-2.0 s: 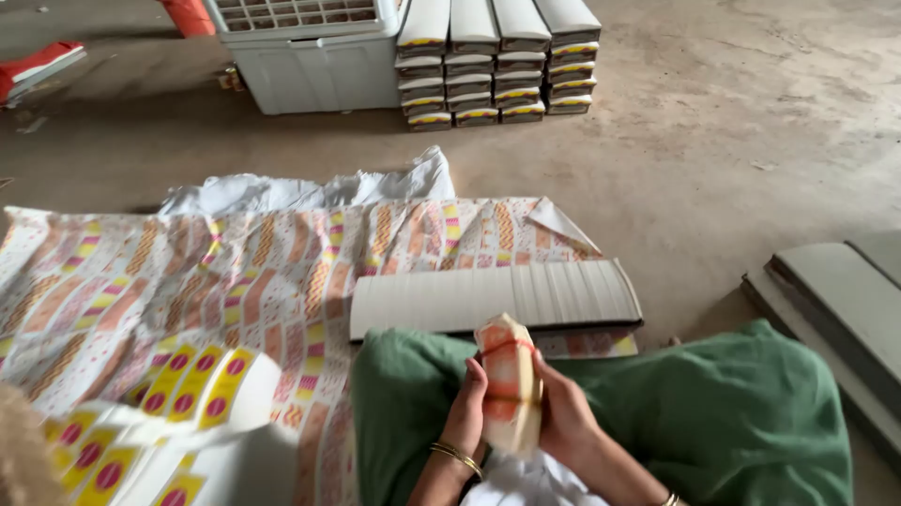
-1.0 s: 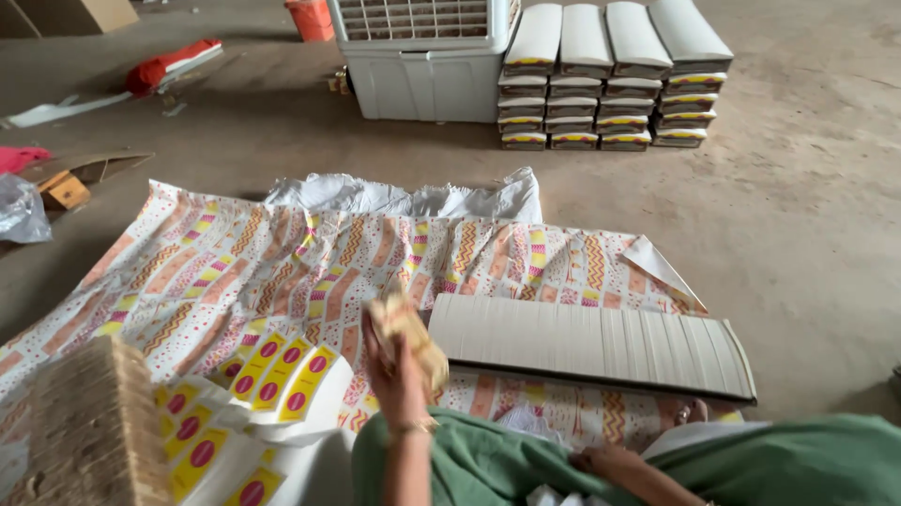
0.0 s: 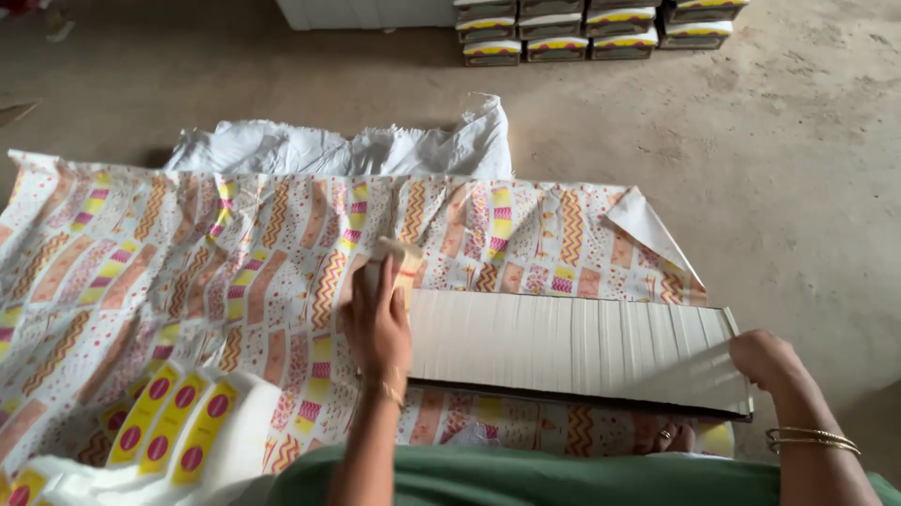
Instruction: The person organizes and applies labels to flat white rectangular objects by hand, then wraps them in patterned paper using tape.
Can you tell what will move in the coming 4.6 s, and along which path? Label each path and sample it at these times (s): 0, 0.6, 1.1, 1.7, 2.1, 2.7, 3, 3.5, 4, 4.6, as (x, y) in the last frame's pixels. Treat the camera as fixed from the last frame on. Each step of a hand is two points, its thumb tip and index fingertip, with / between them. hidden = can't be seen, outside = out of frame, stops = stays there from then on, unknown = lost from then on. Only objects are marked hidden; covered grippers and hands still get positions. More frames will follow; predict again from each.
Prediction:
rubber-banded bundle of orange and cream cards: (398, 274) (456, 286) (499, 308) (591, 312) (682, 311) (705, 300) (710, 326) (748, 309) (719, 360) (851, 483)
long white paper stack with dark edges: (570, 349) (551, 350) (540, 352) (521, 346) (521, 346) (521, 346) (521, 346) (521, 346) (521, 346) (499, 350)
left hand: (403, 299)/(395, 266) (456, 307)/(451, 277) (501, 327)/(501, 291) (590, 335)/(603, 299) (676, 339)/(693, 315) (711, 307)/(722, 288) (691, 345)/(722, 317) (740, 347)/(760, 316) (713, 370)/(755, 353) (544, 360)/(551, 343)
right hand: (735, 346)/(742, 364) (726, 329)/(739, 364) (716, 321)/(719, 362) (732, 314)/(713, 346) (829, 286)/(783, 292) (860, 275)/(797, 272) outside/(850, 276) outside/(872, 283) outside/(880, 283) (690, 311)/(697, 312)

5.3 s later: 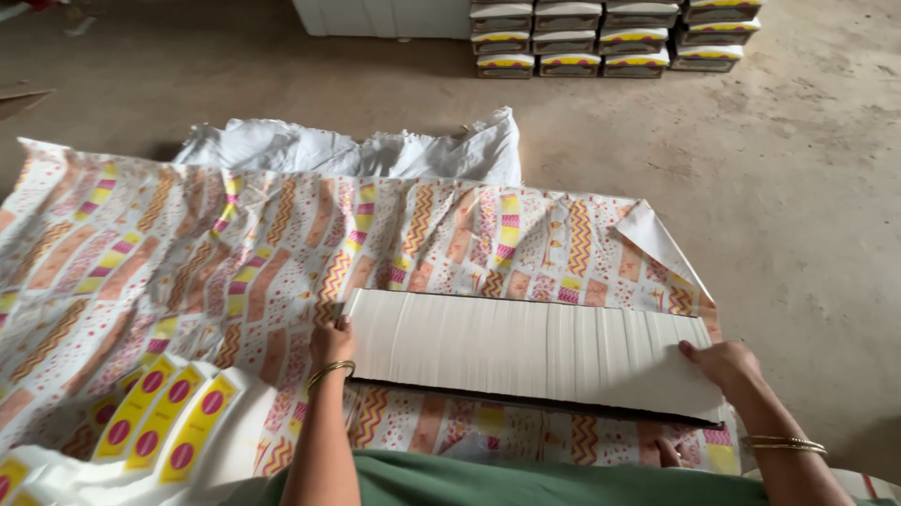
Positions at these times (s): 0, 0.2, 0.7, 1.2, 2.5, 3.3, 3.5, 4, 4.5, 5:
rubber-banded bundle of orange and cream cards: (853, 485) (853, 485) (853, 485) (853, 485) (822, 379) (234, 293) (285, 258) (370, 308) (371, 286) (397, 321)
long white paper stack with dark edges: (532, 353) (524, 351) (522, 321) (525, 347) (528, 363) (528, 363) (528, 363) (546, 343) (552, 358) (533, 347)
left hand: (347, 313)/(336, 322) (341, 310)/(340, 323) (355, 302)/(336, 299) (358, 310)/(335, 320) (545, 391)/(547, 359) (213, 299)/(140, 270) (303, 283)/(252, 253) (361, 304)/(341, 277) (375, 303)/(361, 265) (411, 341)/(402, 310)
right hand: (679, 345)/(709, 371) (680, 349)/(695, 360) (683, 339)/(723, 319) (689, 335)/(701, 342) (875, 385)/(759, 368) (663, 314)/(668, 309) (714, 342)/(726, 351) (695, 348)/(703, 369) (690, 356)/(705, 377) (701, 326)/(708, 332)

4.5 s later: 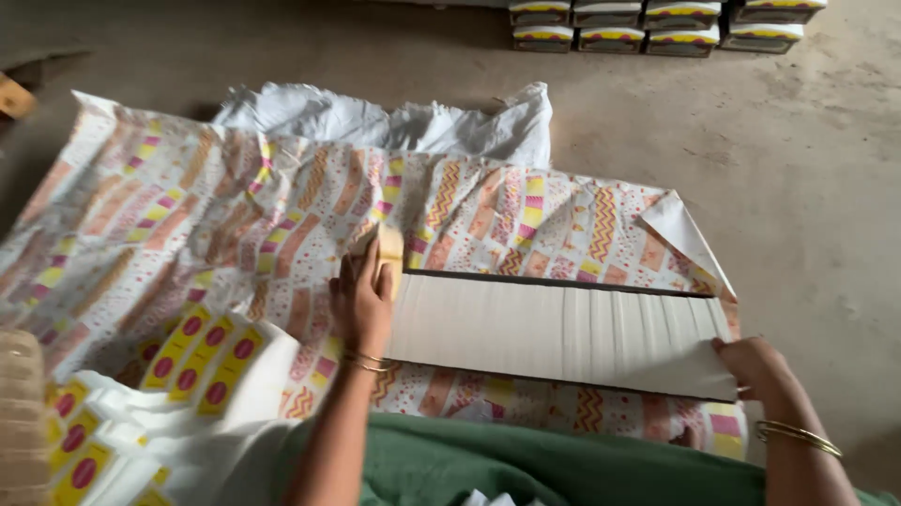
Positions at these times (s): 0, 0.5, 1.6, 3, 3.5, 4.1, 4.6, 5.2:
rubber-banded bundle of orange and cream cards: (383, 257) (408, 292) (485, 247) (604, 318) (689, 307) (740, 288) (733, 356) (492, 273)
long white paper stack with dark edges: (560, 335) (541, 322) (543, 332) stops
left hand: (387, 274)/(373, 236) (422, 312)/(414, 281) (494, 267)/(477, 229) (614, 350)/(622, 319) (677, 353)/(699, 323) (744, 309)/(758, 271) (716, 376)/(740, 349) (502, 295)/(504, 262)
right hand: (708, 338)/(722, 359) (722, 307)/(730, 314) (779, 308)/(780, 306) (813, 307)/(805, 300) (807, 304)/(795, 296) (856, 306)/(833, 302) (891, 296)/(860, 294) (849, 297)/(826, 294)

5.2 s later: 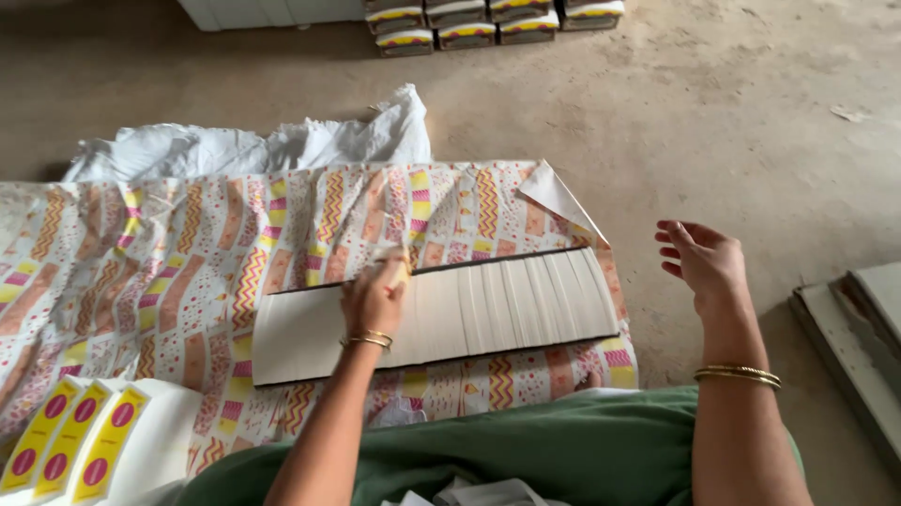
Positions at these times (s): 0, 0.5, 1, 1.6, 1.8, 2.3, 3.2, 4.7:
rubber-banded bundle of orange and cream cards: (390, 270) (402, 314) (546, 371) (527, 386) stops
left hand: (402, 288)/(397, 256) (423, 349)/(407, 311) (565, 378)/(561, 359) (577, 247)/(576, 245) (580, 244)/(577, 242) (571, 246)/(575, 244) stops
right hand: (678, 225)/(664, 227) (684, 230)/(671, 232) (675, 228)/(664, 230) (593, 279)/(598, 284) (595, 276)/(599, 279) (594, 275)/(600, 278) (597, 290)/(605, 291) (597, 274)/(603, 279)

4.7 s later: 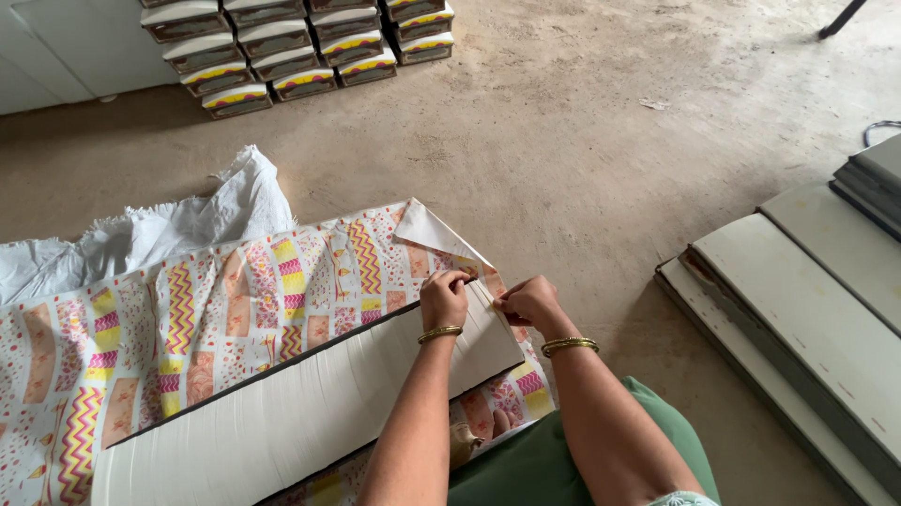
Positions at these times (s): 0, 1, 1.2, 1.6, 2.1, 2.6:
long white paper stack with dark edges: (307, 408) (307, 408) (307, 408) (307, 408) (307, 408) (327, 375)
left hand: (460, 280)/(465, 276) (459, 281)/(465, 278) (462, 279)/(467, 275) (479, 283)/(476, 271) (503, 301)/(469, 260) (395, 353)/(380, 332)
right hand: (494, 299)/(501, 302) (496, 310)/(508, 297) (507, 309)/(515, 313) (599, 252)/(589, 242) (505, 287)/(499, 289) (480, 298)/(499, 305)

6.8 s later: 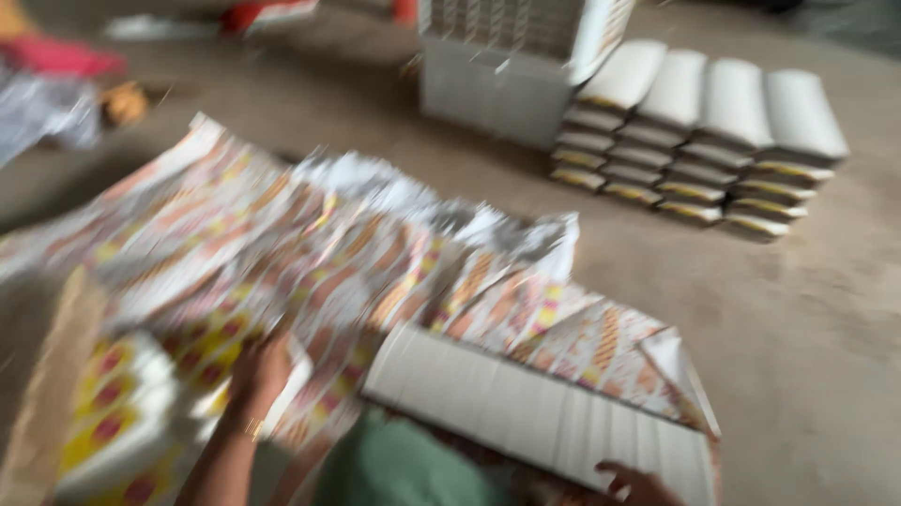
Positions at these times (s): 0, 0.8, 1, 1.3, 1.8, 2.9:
stack of yellow and pink labels: (260, 382) (246, 382) (264, 378) (263, 380) (237, 399) (258, 383)
left hand: (280, 350)/(289, 313) (217, 373)/(219, 359) (246, 367)/(239, 353) (264, 365)/(242, 320) (255, 355)/(191, 301) (144, 367)/(132, 354)
right hand: (600, 499)/(603, 467) (319, 378)/(316, 368) (312, 357)/(310, 355) (275, 383)/(266, 365) (259, 340)/(252, 352) (222, 375)/(226, 378)

